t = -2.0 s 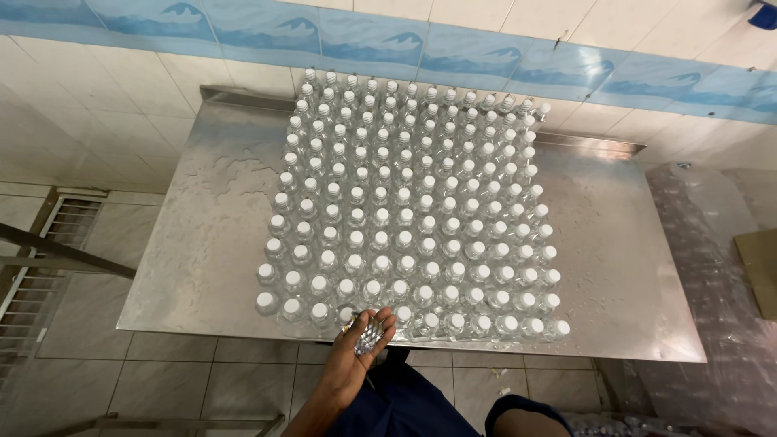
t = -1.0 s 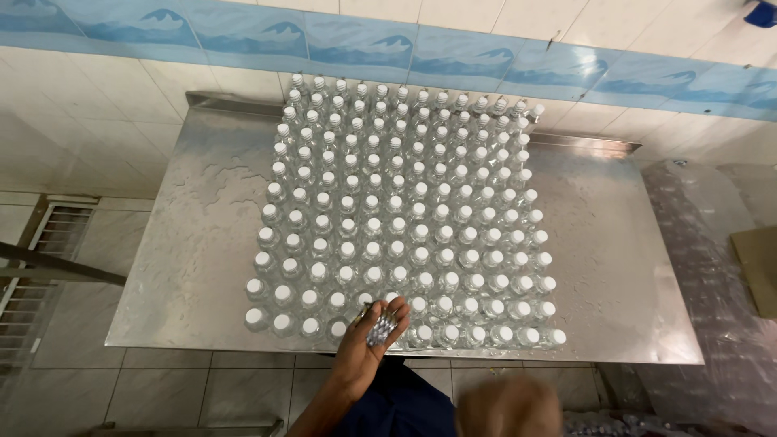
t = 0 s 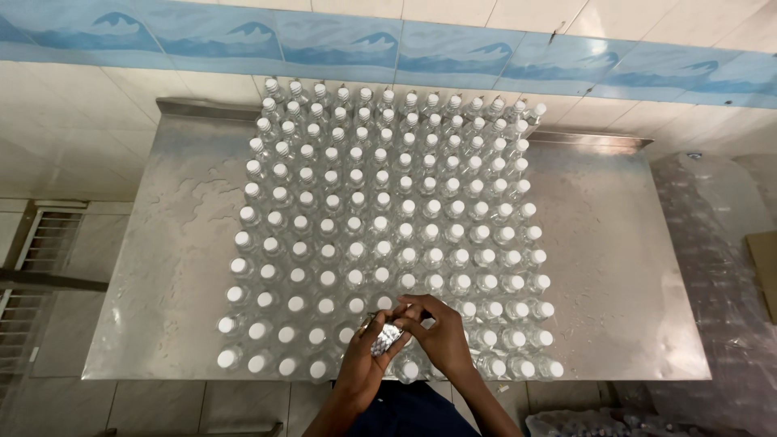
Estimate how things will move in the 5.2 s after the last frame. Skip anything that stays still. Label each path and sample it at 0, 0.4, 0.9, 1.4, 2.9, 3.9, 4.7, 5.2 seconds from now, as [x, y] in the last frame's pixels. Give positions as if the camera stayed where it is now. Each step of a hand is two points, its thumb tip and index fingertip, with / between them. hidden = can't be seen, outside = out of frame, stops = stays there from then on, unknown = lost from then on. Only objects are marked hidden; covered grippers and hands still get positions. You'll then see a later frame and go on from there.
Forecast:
bundle of shiny plastic cap seals: [385, 337] [375, 322] [361, 329] [379, 331] [409, 348] [350, 356] [353, 357] [356, 362]
left hand: [380, 315]/[395, 309] [367, 303]/[379, 302] [350, 310]/[361, 305] [370, 315]/[384, 312] [420, 337]/[432, 332] [337, 339]/[353, 335] [342, 336]/[357, 330] [348, 338]/[358, 328]
right hand: [396, 320]/[399, 300] [400, 277]/[398, 262] [402, 224]/[398, 216] [393, 306]/[388, 287] [436, 327]/[429, 294] [407, 198]/[401, 191] [418, 219]/[402, 188] [358, 347]/[351, 319]

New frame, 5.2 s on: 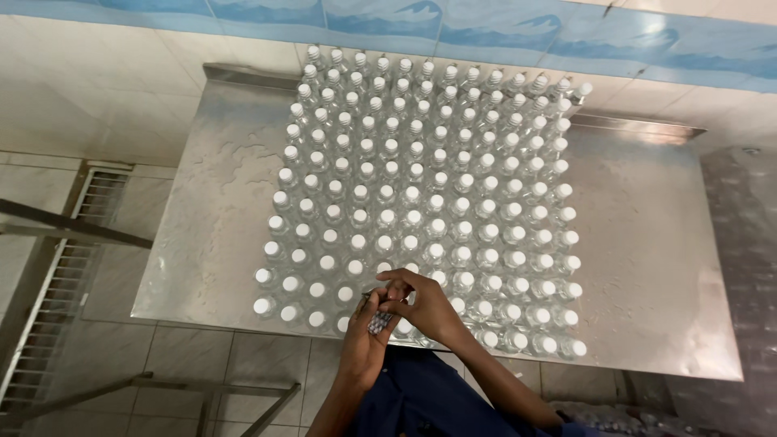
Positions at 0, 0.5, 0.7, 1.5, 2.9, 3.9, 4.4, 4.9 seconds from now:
bundle of shiny plastic cap seals: [379, 319] [373, 323] [376, 308] [377, 301] [361, 315] [350, 334] [340, 328] [348, 319]
clear plastic cap seal: hidden [390, 295] [393, 275] hidden hidden hidden hidden hidden
left hand: [373, 296]/[383, 289] [367, 303]/[379, 297] [368, 290]/[381, 287] [381, 288]/[383, 279] [357, 296]/[366, 289] [347, 315]/[358, 311] [333, 309]/[343, 305] [341, 301]/[350, 297]
right hand: [382, 305]/[377, 279] [399, 283]/[400, 264] [405, 261]/[402, 243] [419, 211]/[412, 214] [397, 241]/[392, 232] [368, 290]/[370, 272] [382, 205]/[375, 195] [387, 223]/[386, 217]

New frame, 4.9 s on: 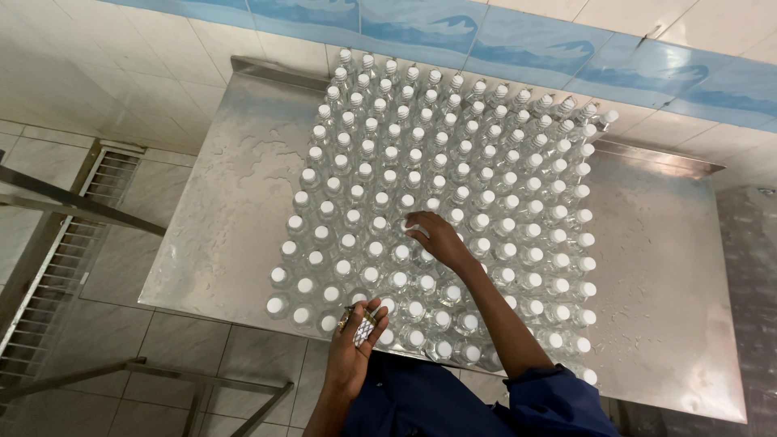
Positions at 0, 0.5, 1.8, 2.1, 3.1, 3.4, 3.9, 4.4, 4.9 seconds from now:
bundle of shiny plastic cap seals: [363, 328] [358, 330] [342, 349] [339, 352] [340, 336] [339, 338] [338, 344] [330, 358] [314, 360]
left hand: [358, 309]/[366, 305] [353, 312]/[363, 308] [334, 333]/[345, 328] [330, 333]/[341, 327] [330, 320]/[340, 315] [330, 321]/[340, 315] [333, 322]/[346, 311] [326, 338]/[336, 334] [306, 341]/[319, 334]
right hand: [407, 233]/[406, 227] [394, 259]/[390, 249] [374, 279]/[368, 276] [377, 243]/[369, 232] [379, 256]/[372, 238] [377, 256]/[370, 239] [339, 341]/[339, 310] [340, 341]/[342, 318] [341, 272]/[334, 260]

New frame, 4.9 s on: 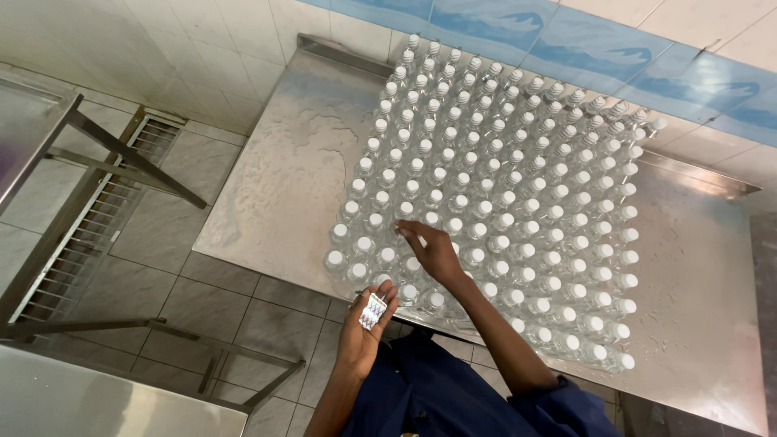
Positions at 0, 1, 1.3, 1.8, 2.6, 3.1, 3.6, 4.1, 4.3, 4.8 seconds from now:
bundle of shiny plastic cap seals: [371, 311] [375, 306] [368, 309] [371, 323] [365, 305] [343, 301] [345, 299] [317, 303] [306, 305] [328, 296]
left hand: [367, 292]/[377, 289] [369, 288]/[379, 285] [362, 291]/[372, 287] [370, 303]/[378, 297] [355, 290]/[366, 287] [331, 289]/[340, 285] [334, 286]/[342, 282] [307, 289]/[318, 286] [297, 290]/[307, 286] [321, 280]/[333, 279]
right hand: [403, 233]/[396, 222] [400, 241]/[392, 227] [405, 242]/[396, 217] [376, 311]/[378, 287] [384, 279]/[372, 266] [364, 243]/[353, 234] [371, 250]/[358, 236] [371, 254]/[360, 237] [368, 254]/[357, 239] [332, 292]/[334, 266]

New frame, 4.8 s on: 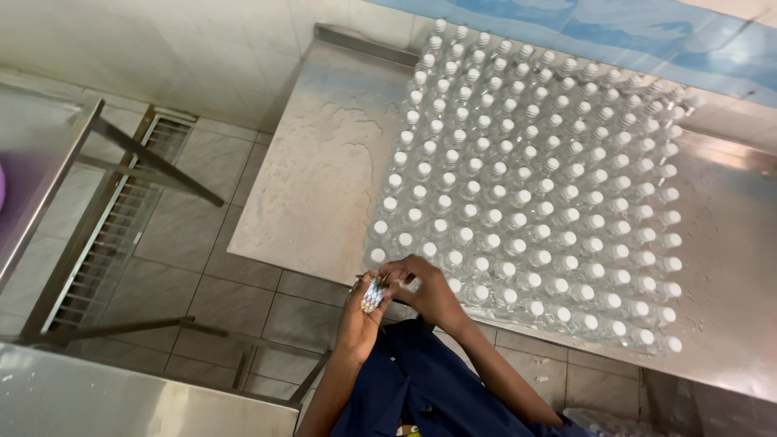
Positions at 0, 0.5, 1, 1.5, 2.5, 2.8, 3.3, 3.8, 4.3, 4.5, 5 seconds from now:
bundle of shiny plastic cap seals: [373, 294] [385, 309] [372, 304] [352, 304] [357, 299] [356, 299] [353, 301] [351, 301] [356, 299] [365, 301] [388, 317]
left hand: [366, 279]/[376, 276] [384, 287]/[395, 285] [364, 288]/[375, 285] [342, 290]/[353, 286] [348, 285]/[359, 281] [347, 286]/[358, 281] [345, 286]/[355, 283] [344, 287]/[354, 282] [350, 284]/[361, 280] [360, 285]/[372, 281] [391, 295]/[401, 297]
right hand: [381, 291]/[382, 265] [390, 302]/[391, 276] [386, 290]/[373, 266] [377, 250]/[365, 246] [382, 261]/[371, 253] [382, 263]/[370, 256] [383, 264]/[375, 253] [375, 268]/[378, 246] [382, 265]/[367, 251] [372, 303]/[375, 275] [398, 313]/[398, 288]

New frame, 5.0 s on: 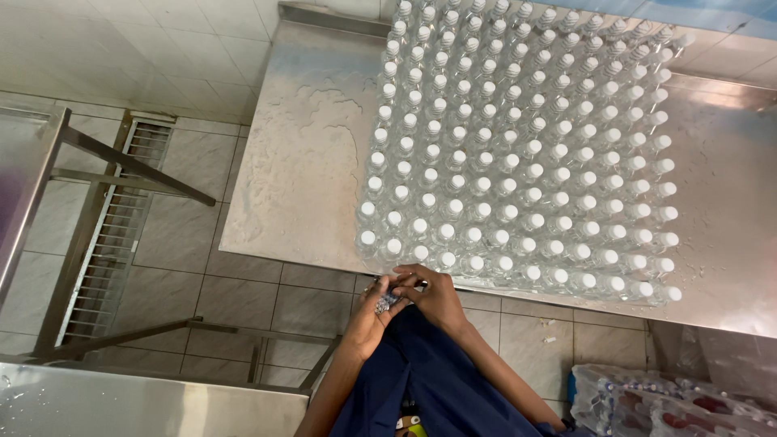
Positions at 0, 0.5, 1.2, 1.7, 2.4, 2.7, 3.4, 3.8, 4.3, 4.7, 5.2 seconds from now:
bundle of shiny plastic cap seals: [385, 300] [374, 294] [367, 296] [374, 315] [395, 338] [410, 334] [424, 306] [404, 292] [382, 288] [385, 283] [379, 281]
clear plastic cap seal: hidden hidden hidden hidden hidden hidden hidden [418, 274] [414, 225] [420, 224] [421, 223]
left hand: [386, 277]/[396, 278] [370, 277]/[380, 275] [358, 279]/[369, 277] [360, 303]/[368, 295] [380, 330]/[385, 317] [396, 320]/[400, 313] [420, 282]/[429, 282] [399, 274]/[409, 272] [377, 270]/[388, 269] [380, 266]/[391, 263] [373, 265]/[384, 263]
right hand: [394, 294]/[392, 269] [397, 266]/[388, 251] [397, 248]/[388, 241] [393, 260]/[383, 245] [400, 268]/[388, 255] [416, 330]/[399, 315] [428, 294]/[424, 271] [428, 264]/[421, 252] [418, 218]/[414, 210] [424, 233]/[421, 212] [421, 232]/[418, 215]

